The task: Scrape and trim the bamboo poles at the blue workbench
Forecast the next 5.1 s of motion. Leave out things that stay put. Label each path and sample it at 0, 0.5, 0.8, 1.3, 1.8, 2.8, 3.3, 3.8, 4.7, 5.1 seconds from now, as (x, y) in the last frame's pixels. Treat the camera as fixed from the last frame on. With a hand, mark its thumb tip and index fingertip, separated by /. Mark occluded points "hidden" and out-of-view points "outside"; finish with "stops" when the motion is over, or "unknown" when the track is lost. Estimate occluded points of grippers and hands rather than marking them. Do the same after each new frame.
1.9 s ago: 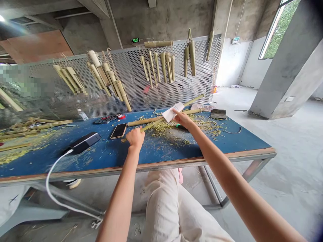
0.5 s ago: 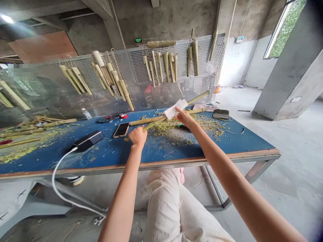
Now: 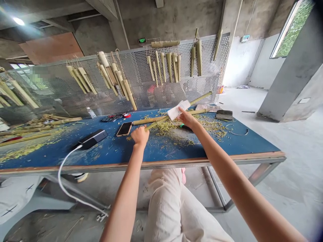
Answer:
thin green bamboo pole: (167, 118) (170, 119) (163, 122) (163, 123) (163, 123) (158, 125) (164, 122) (164, 124) (165, 122) (159, 125)
small white cardboard box: (178, 110) (187, 107) (174, 116) (173, 117) (173, 117) (168, 120) (174, 114) (173, 117) (175, 115) (166, 124)
right hand: (178, 108)/(178, 110) (184, 106)/(184, 108) (176, 112)/(178, 114) (175, 114)/(175, 114) (174, 114)/(175, 115) (173, 113)/(174, 116) (179, 109)/(181, 113) (178, 110)/(180, 114) (181, 108)/(182, 114) (171, 115)/(173, 117)

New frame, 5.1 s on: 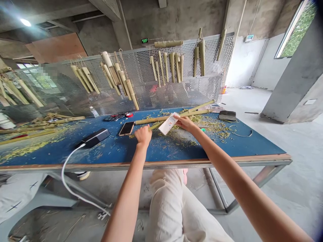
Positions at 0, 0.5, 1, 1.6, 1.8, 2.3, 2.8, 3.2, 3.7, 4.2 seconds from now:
thin green bamboo pole: (161, 125) (176, 119) (162, 124) (177, 116) (177, 115) (180, 115) (169, 121) (180, 114) (179, 115) (169, 119)
small white cardboard box: (169, 124) (163, 129) (171, 116) (165, 125) (166, 124) (168, 121) (179, 113) (169, 120) (167, 122) (180, 111)
right hand: (174, 115)/(175, 117) (169, 123)/(171, 120) (176, 113)/(176, 114) (168, 122)/(170, 122) (168, 120)/(170, 122) (170, 120)/(172, 120) (180, 110)/(181, 113) (171, 117)/(172, 119) (170, 120)/(171, 120) (183, 108)/(182, 110)

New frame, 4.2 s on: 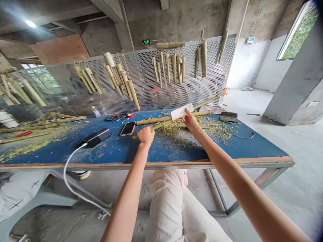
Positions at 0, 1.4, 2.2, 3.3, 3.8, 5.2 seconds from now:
thin green bamboo pole: (171, 120) (171, 113) (190, 103) (157, 139) (175, 129) (159, 137)
small white cardboard box: (182, 112) hidden (214, 124) stops
green and black utility knife: (195, 130) (195, 130) (188, 125) (176, 109) (189, 106) (197, 98)
left hand: (152, 126)/(150, 131) (149, 124)/(147, 130) (173, 128)/(169, 133) (142, 149)/(139, 153) (175, 137)/(173, 130) (156, 126)/(149, 134)
right hand: (184, 109)/(183, 111) (197, 107)/(199, 109) (189, 127)/(192, 126) (192, 123)/(192, 121) (201, 113)/(205, 110) (208, 107)/(210, 110)

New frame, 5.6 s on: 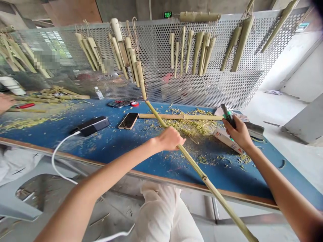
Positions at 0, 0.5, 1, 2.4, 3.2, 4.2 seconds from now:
thin green bamboo pole: (186, 154) (153, 134) (154, 153) (180, 128) stops
green and black utility knife: (229, 119) (229, 119) (211, 128) (197, 148) (222, 130) (223, 131)
left hand: (185, 140)/(175, 144) (148, 139)/(134, 144) (144, 161)/(138, 160) (174, 125)/(182, 121) (191, 140)/(197, 131) (185, 137)/(188, 131)
right hand: (222, 120)/(229, 125) (222, 118)/(228, 124) (208, 132)/(210, 132) (191, 152)/(197, 159) (223, 123)/(219, 132) (224, 123)/(219, 133)

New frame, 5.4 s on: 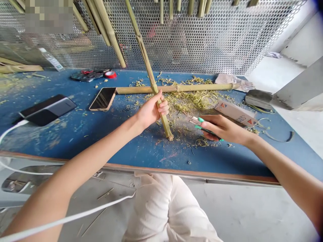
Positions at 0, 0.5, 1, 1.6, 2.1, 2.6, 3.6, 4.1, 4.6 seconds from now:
thin green bamboo pole: (150, 73) (157, 88) stops
green and black utility knife: (206, 126) (185, 137) (187, 141) stops
left hand: (165, 85)/(162, 100) (164, 92)/(165, 104) (166, 94)/(166, 106) (165, 94)/(165, 109) (165, 95)/(165, 109) (165, 95)/(167, 108) (164, 95)/(165, 109) (163, 96)/(165, 108) (167, 96)/(165, 109)
right hand: (200, 128)/(208, 133) (179, 137)/(192, 143) (182, 141)/(195, 148) (180, 143)/(191, 145) (180, 142)/(192, 146) (180, 142)/(194, 145) (179, 142)/(194, 145) (178, 142)/(192, 145) (179, 141)/(191, 146)

